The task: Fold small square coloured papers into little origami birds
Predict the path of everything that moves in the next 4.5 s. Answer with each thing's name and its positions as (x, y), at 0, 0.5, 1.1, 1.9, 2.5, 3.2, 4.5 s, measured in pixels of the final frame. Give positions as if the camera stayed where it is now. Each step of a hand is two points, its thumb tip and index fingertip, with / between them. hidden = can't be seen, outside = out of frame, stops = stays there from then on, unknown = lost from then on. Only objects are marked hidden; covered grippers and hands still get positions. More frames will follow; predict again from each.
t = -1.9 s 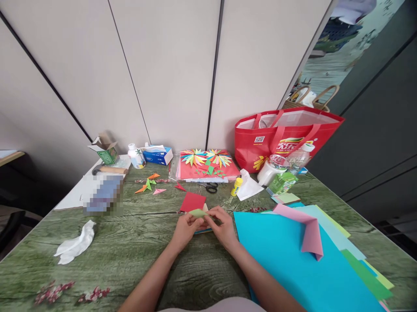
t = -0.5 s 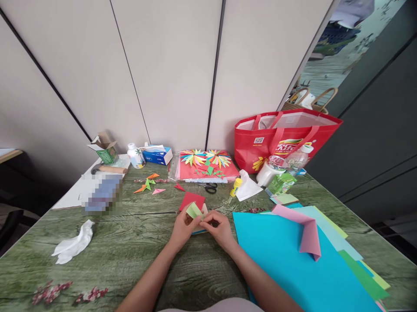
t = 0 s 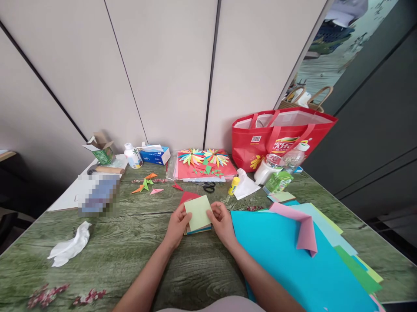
left hand: (194, 213)/(192, 199) (195, 219)/(203, 214) (197, 218)/(196, 209) (197, 216)/(193, 204) (197, 216)/(194, 213) (199, 218)/(196, 215) (201, 220)/(198, 208)
right hand: (208, 212)/(210, 209) (207, 214)/(203, 210) (205, 216)/(201, 211) (201, 220)/(203, 209) (201, 220)/(207, 212) (202, 221)/(205, 205) (203, 219)/(203, 210)

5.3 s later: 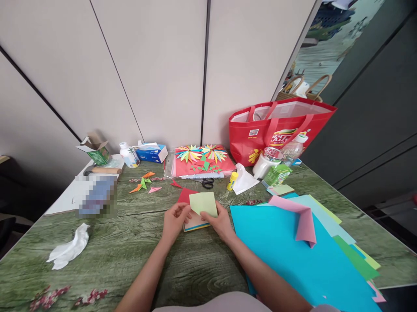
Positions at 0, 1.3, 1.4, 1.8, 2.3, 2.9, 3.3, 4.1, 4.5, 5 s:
light green square paper: (203, 205) (195, 205) (195, 205) (198, 204) stops
left hand: (191, 208)/(190, 207) (189, 207)/(189, 206) (189, 207)/(190, 206) (193, 210)/(194, 208) (200, 216)/(200, 215) (201, 218)/(200, 215) (197, 213)/(191, 206) (201, 218)/(200, 214) (203, 222)/(199, 214) (203, 222)/(202, 217)
right hand: (203, 213)/(205, 206) (201, 219)/(195, 213) (199, 221)/(195, 214) (199, 216)/(200, 215) (202, 212)/(206, 212) stops

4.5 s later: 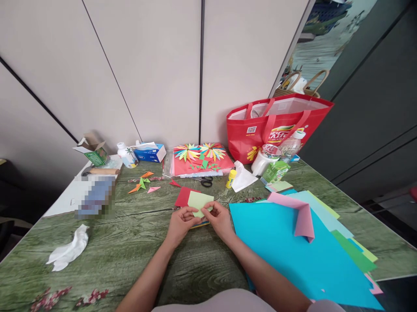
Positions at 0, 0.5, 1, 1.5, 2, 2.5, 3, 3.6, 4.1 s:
left hand: (202, 220)/(198, 213) (202, 220)/(201, 216) (201, 219)/(201, 215) (200, 219)/(200, 214) (199, 219)/(198, 214) (191, 212)/(193, 209) (189, 208)/(190, 202) (195, 213)/(196, 204) (199, 217)/(198, 203)
right hand: (203, 210)/(206, 210) (202, 211)/(205, 210) (201, 212)/(204, 212) (200, 218)/(202, 210) (205, 211)/(207, 204) (203, 210)/(202, 209) (205, 214)/(196, 212) (199, 214)/(202, 213) (200, 213)/(204, 211)

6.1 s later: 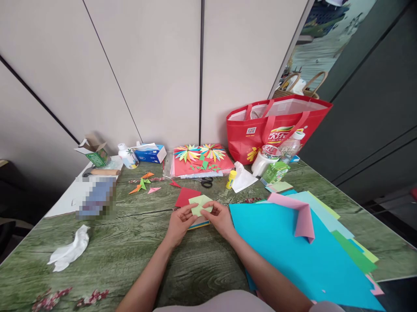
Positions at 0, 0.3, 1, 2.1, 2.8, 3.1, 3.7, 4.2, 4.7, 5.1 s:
light green square paper: (200, 205) (199, 204) (199, 204) (198, 214) (196, 210) (196, 206) stops
left hand: (200, 217)/(199, 205) (199, 218)/(201, 211) (198, 216)/(198, 210) (193, 212)/(195, 209) (192, 213)/(194, 208) (192, 211)/(194, 206) (198, 221)/(196, 205) (200, 216)/(197, 208) stops
right hand: (201, 212)/(204, 209) (202, 211)/(207, 210) (201, 213)/(208, 202) (207, 209)/(203, 208) (200, 223)/(197, 214) (200, 218)/(199, 213) (202, 214)/(204, 212) (202, 213)/(206, 211) (201, 214)/(206, 211) (202, 213)/(201, 211)

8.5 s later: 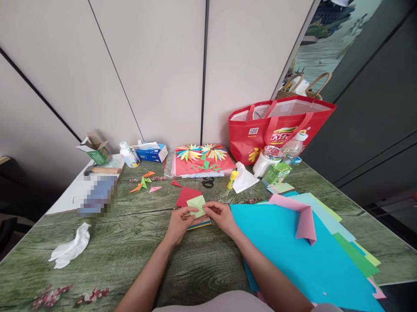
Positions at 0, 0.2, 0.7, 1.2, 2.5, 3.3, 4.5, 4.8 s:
light green square paper: (197, 206) (199, 205) (199, 211) (202, 212) (200, 206) (204, 215) (198, 210) (201, 212)
left hand: (200, 217)/(199, 212) (199, 215)/(198, 207) (195, 211)/(193, 205) (198, 212)/(197, 211) (198, 216)/(197, 209) (201, 215)/(201, 213) (196, 210)/(196, 207) (201, 215)/(201, 214)

